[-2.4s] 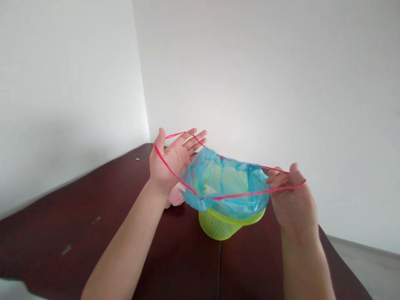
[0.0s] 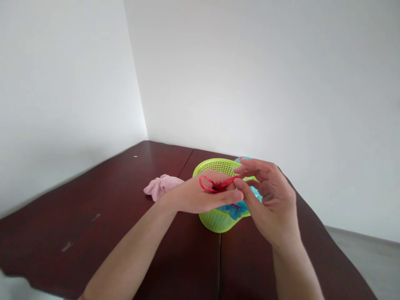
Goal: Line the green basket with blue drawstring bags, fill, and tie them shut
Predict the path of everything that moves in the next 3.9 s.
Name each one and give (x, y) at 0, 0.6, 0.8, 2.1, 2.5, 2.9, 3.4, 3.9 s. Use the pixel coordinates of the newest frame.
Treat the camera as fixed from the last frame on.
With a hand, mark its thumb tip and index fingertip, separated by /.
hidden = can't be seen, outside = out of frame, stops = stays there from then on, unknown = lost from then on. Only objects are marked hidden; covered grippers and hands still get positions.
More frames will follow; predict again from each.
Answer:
blue drawstring bag: (241, 205) (238, 207) (236, 204) (231, 206) (243, 204) (235, 196) (236, 192) (237, 172)
left hand: (248, 196)/(222, 201) (234, 167)/(223, 205) (229, 161)/(232, 195) (191, 186)/(234, 176) (178, 169)/(241, 181) (231, 178)/(223, 191) (233, 182)/(237, 182) (236, 190)/(242, 151)
right hand: (236, 180)/(241, 165) (230, 182)/(227, 183) (237, 177)/(239, 186) (233, 187)/(223, 177) (272, 161)/(261, 187) (314, 153)/(298, 184) (226, 197)/(233, 196) (235, 191)/(232, 176)

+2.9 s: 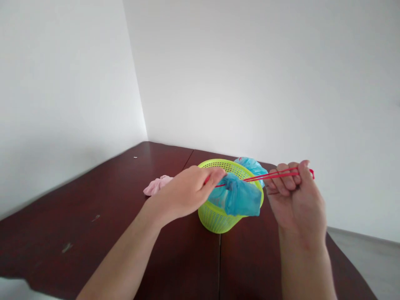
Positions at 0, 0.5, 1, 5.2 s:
blue drawstring bag: (235, 196) (238, 192) (238, 172) hidden
left hand: (231, 178)/(223, 191) (233, 181)/(237, 181) (236, 190)/(242, 151) unknown
right hand: (314, 153)/(298, 184) (226, 196)/(233, 196) (235, 191)/(232, 176) (249, 160)/(241, 159)

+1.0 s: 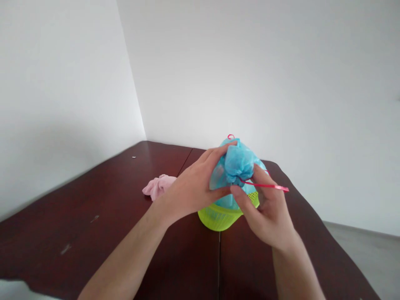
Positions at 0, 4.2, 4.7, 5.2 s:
blue drawstring bag: (234, 171) hidden (205, 163) (205, 163)
pink towel: (159, 187) (159, 187) (166, 172) (174, 154)
right hand: (232, 190)/(228, 175) (246, 158)/(239, 157) (210, 210)/(207, 212) (222, 182)/(222, 170)

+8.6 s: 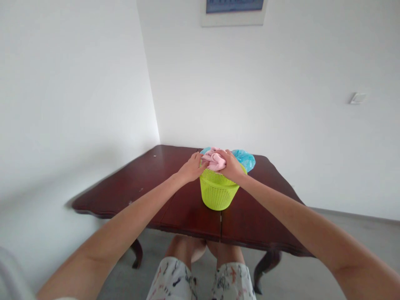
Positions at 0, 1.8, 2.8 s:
blue drawstring bag: (244, 161) (249, 167) (265, 224)
pink towel: (215, 160) (178, 179) (177, 178)
left hand: (208, 164)/(206, 157) (184, 182)/(183, 174) (224, 231)/(227, 224)
right hand: (216, 168)/(213, 155) (242, 186)/(245, 188) (240, 235)/(238, 240)

